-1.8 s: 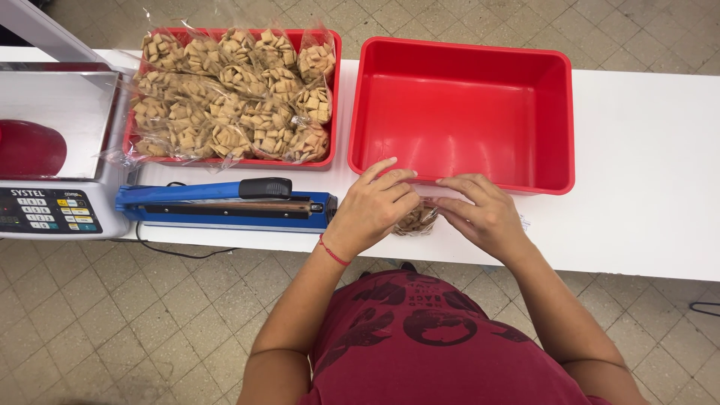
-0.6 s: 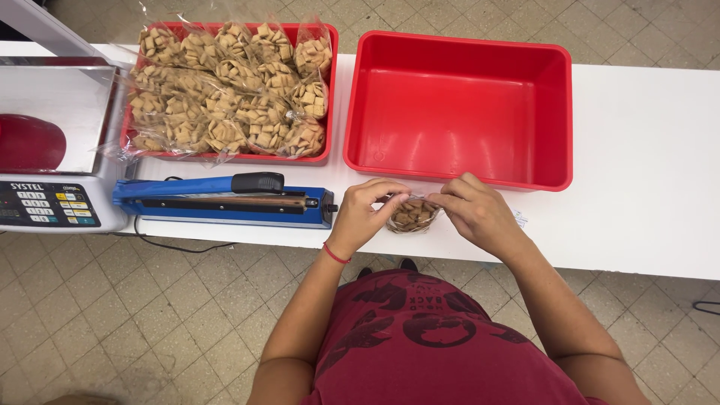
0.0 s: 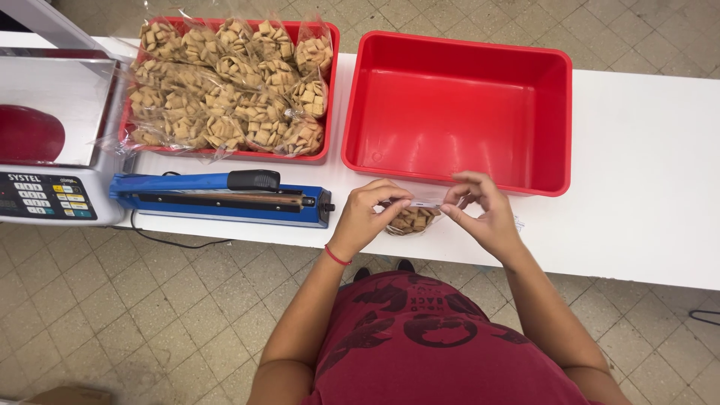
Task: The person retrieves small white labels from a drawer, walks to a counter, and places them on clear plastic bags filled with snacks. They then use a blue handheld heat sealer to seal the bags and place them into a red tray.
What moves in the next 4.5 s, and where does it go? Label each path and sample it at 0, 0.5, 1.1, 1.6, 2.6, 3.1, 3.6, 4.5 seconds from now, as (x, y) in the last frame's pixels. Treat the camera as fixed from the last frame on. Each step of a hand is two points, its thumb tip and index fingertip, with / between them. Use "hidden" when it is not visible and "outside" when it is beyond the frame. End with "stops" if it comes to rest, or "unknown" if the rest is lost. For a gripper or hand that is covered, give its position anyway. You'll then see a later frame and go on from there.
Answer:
clear bag of square snacks: (412, 216) (417, 222) (356, 238) (250, 266) (235, 245) (226, 244) stops
blue heat sealer: (221, 198) (221, 198) (221, 198) (221, 198) (221, 198) (194, 200) (219, 199) (227, 198)
left hand: (409, 201)/(414, 196) (404, 214)/(412, 213) (315, 231)/(322, 229) (227, 236)/(280, 242) (225, 252)/(246, 233) (217, 251)/(237, 231) (219, 249)/(239, 228) (218, 251)/(237, 225)
right hand: (442, 208)/(450, 188) (442, 219)/(440, 217) (373, 248)/(367, 238) (249, 231)/(250, 229) (272, 186)/(272, 186) (272, 179)/(280, 180) (280, 181)/(285, 194) (281, 181)/(286, 193)

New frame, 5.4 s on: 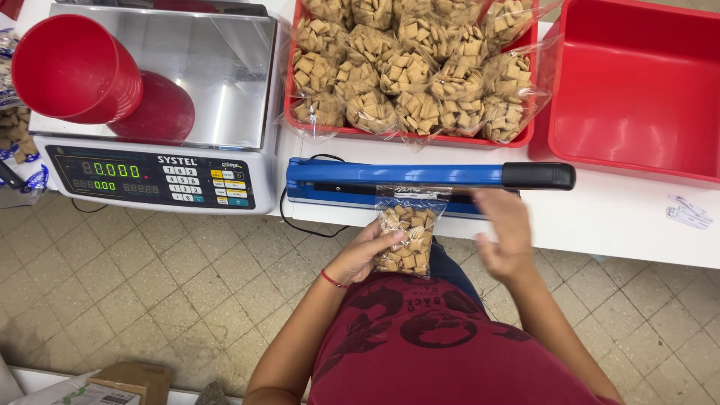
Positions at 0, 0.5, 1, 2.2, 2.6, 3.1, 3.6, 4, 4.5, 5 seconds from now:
clear bag of square snacks: (407, 234) (405, 236) (401, 245) (407, 238) (403, 237) (440, 244) (582, 214) (579, 140) (561, 147) (563, 144)
left hand: (413, 230)/(394, 214) (408, 229)/(396, 210) (372, 201)/(398, 210) (385, 212)/(396, 217) (388, 232)/(401, 220) (450, 274)/(452, 231) (609, 222)/(627, 185) (613, 126)/(619, 122) (592, 156)/(595, 153) (633, 216)/(663, 204)
right hand: (482, 229)/(480, 192) (424, 247)/(422, 197) (370, 227)/(369, 180) (444, 189)/(447, 170) (442, 187)/(443, 174) (493, 230)/(485, 210) (580, 225)/(605, 186) (589, 157)/(595, 118) (634, 88)/(623, 55) outside

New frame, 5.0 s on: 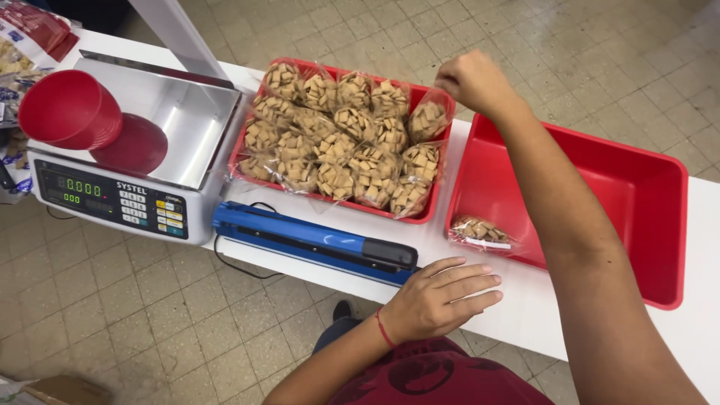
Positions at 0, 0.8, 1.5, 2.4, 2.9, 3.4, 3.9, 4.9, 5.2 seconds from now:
clear bag of square snacks: (429, 118) (520, 288) (506, 297) (514, 296) (509, 297) (504, 290) (497, 300) (498, 301) (491, 304)
left hand: (479, 302)/(500, 295) (540, 337)/(516, 234) (525, 325)/(527, 274) (509, 283)/(517, 276) (501, 287)/(501, 281) (501, 282)/(504, 281) (504, 285)/(504, 284) (497, 289)/(499, 284) (486, 293)/(489, 285)
right hand: (439, 83)/(443, 86) (582, 259)/(580, 270) (481, 317)/(504, 301) (557, 306)/(556, 305) (548, 301)/(545, 301) (538, 302)/(538, 302) (525, 303)/(524, 302) (544, 299)/(543, 293) (523, 303)/(529, 301)

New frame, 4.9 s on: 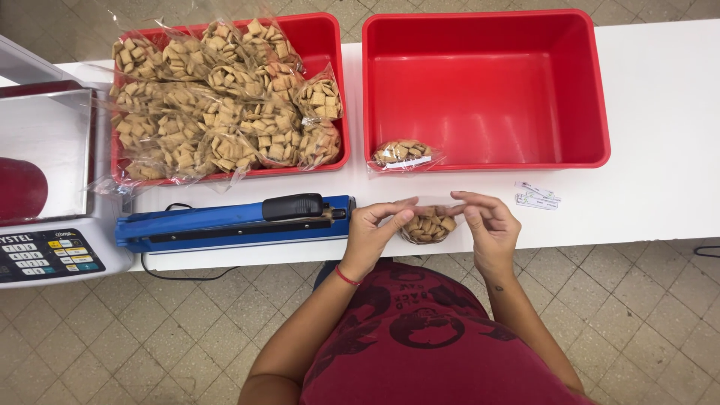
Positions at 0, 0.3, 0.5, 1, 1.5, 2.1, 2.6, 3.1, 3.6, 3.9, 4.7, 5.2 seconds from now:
clear bag of square snacks: (429, 224) (423, 230) (406, 238) (289, 282) (253, 264) (244, 267) (244, 268) (249, 265) (251, 266) (251, 266) (245, 267) (242, 266)
left hand: (417, 214)/(419, 208) (407, 222)/(409, 213) (379, 235)/(379, 228) (254, 242)/(317, 250) (252, 271)/(269, 252) (240, 273)/(259, 252) (233, 262)/(254, 247) (236, 262)/(257, 249) (239, 266)/(257, 253) (238, 262)/(258, 250) (233, 265)/(256, 248) (231, 266)/(256, 250)
right hand: (465, 207)/(463, 201) (448, 218)/(453, 214) (429, 231)/(434, 226) (292, 255)/(293, 250) (252, 212)/(257, 214) (171, 264)/(167, 237) (214, 280)/(187, 236) (263, 267)/(245, 231) (281, 221)/(289, 206) (282, 223)/(294, 207) stops

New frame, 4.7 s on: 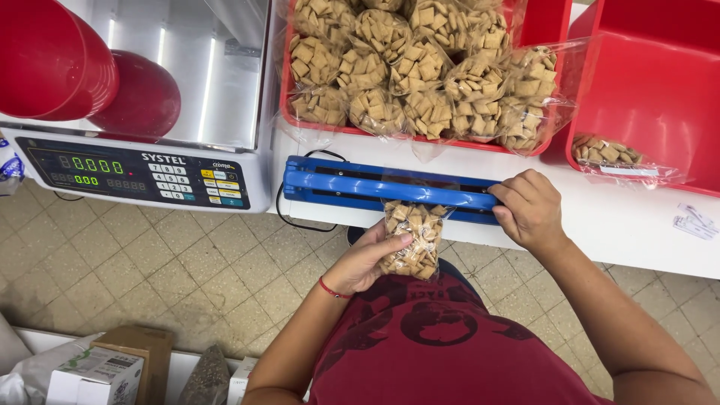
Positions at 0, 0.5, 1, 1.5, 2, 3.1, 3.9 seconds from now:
right hand: (494, 210)/(489, 191) (495, 210)/(490, 190) (519, 205)/(505, 188) (477, 264)/(467, 199) (451, 257)/(429, 207) (440, 200)/(424, 166) (454, 207)/(456, 200)

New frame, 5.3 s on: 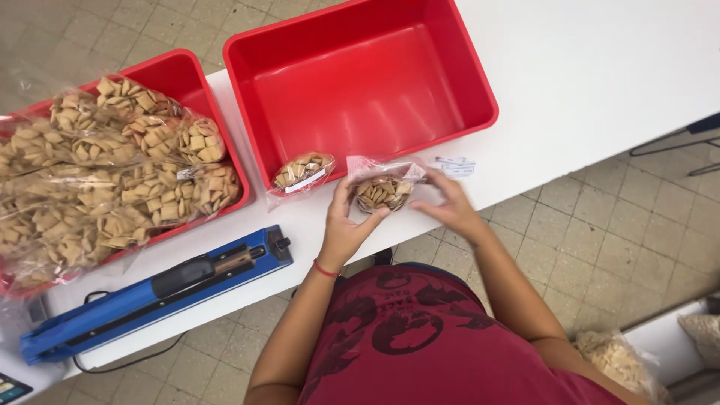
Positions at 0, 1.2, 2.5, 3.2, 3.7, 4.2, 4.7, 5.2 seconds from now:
clear bag of square snacks: (381, 190) (375, 187) (367, 196) (367, 198) (376, 206) (351, 290) (222, 339) (189, 338)
small white label: hidden (420, 152) (377, 173) (366, 177) (308, 221) (254, 263) (203, 302) (175, 300)
left hand: (390, 209)/(365, 171) (372, 183)/(372, 178) (360, 177)/(359, 178) (354, 182)/(359, 178) (369, 199)/(377, 187) (363, 327)/(325, 249) (226, 340)/(224, 313) (175, 341)/(194, 310)
right hand: (409, 203)/(411, 169) (419, 164)/(422, 156) (391, 189)/(376, 170) (380, 177)/(372, 177) (393, 192)/(384, 190) (365, 278)/(350, 280) (190, 295)/(191, 281) (221, 229)/(194, 260)

